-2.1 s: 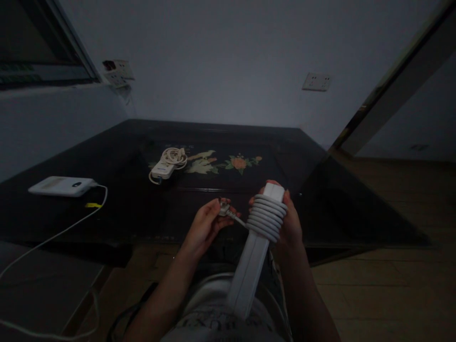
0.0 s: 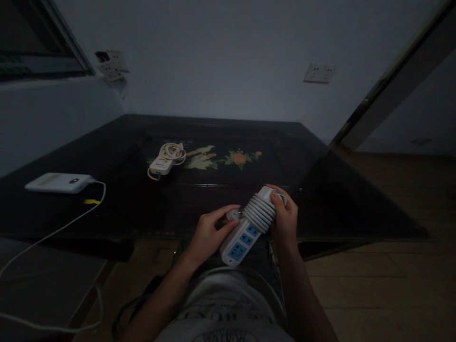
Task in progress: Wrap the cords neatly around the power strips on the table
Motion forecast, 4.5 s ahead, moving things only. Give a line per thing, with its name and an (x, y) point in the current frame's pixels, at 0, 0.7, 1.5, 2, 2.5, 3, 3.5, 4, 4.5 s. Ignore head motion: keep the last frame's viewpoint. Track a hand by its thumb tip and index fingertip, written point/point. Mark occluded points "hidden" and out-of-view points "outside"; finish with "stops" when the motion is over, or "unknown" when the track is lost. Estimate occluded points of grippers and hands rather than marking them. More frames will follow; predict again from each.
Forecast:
left hand: (238, 221)/(240, 207) (234, 217)/(235, 203) (243, 220)/(247, 203) (241, 218)/(245, 203) (246, 226)/(245, 207) (238, 217)/(237, 205) (236, 216)/(236, 205) (238, 217)/(238, 207) (238, 221)/(239, 209)
right hand: (272, 192)/(267, 188) (279, 193)/(273, 187) (289, 196)/(280, 187) (285, 194)/(278, 185) (277, 189)/(270, 185) (265, 193)/(264, 184) (261, 194)/(261, 190) (260, 195)/(260, 191) (261, 198)/(263, 189)

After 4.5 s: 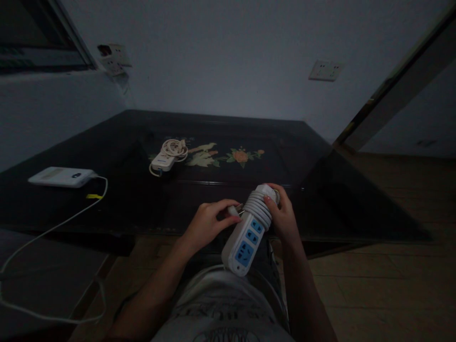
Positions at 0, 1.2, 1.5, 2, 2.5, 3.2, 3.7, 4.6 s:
white power strip with blue sockets: (251, 228) (267, 207) (278, 191) (280, 184) (281, 186) (283, 185) (282, 182) (281, 181)
left hand: (240, 219)/(241, 207) (253, 204)/(257, 194) (265, 192)/(265, 186) (268, 186)/(268, 178) (268, 192)/(270, 176) (269, 192)/(271, 177) (268, 190)/(270, 183) (269, 190)/(271, 183)
right hand: (264, 196)/(266, 187) (268, 181)/(270, 174) (273, 168)/(275, 163) (275, 162)/(274, 159) (278, 161)/(276, 158) (292, 168)/(292, 162) (279, 195)/(282, 181) (281, 200)/(279, 185)

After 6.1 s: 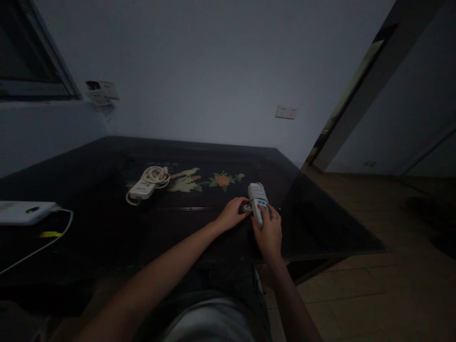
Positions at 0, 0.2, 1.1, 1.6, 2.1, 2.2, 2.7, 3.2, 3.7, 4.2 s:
cream power strip with coiled cord: (147, 184) (147, 184) (151, 182) (152, 182) (190, 195) (197, 201) (208, 224) (207, 230) (209, 229) (211, 229)
right hand: (255, 218)/(258, 206) (255, 217)/(259, 206) (243, 219)/(239, 211) (198, 204)/(192, 206) (213, 191)/(216, 183) (212, 192)/(215, 186) (224, 217)/(223, 205) (233, 226)/(238, 211) (231, 225)/(233, 214) (231, 217)/(227, 211)

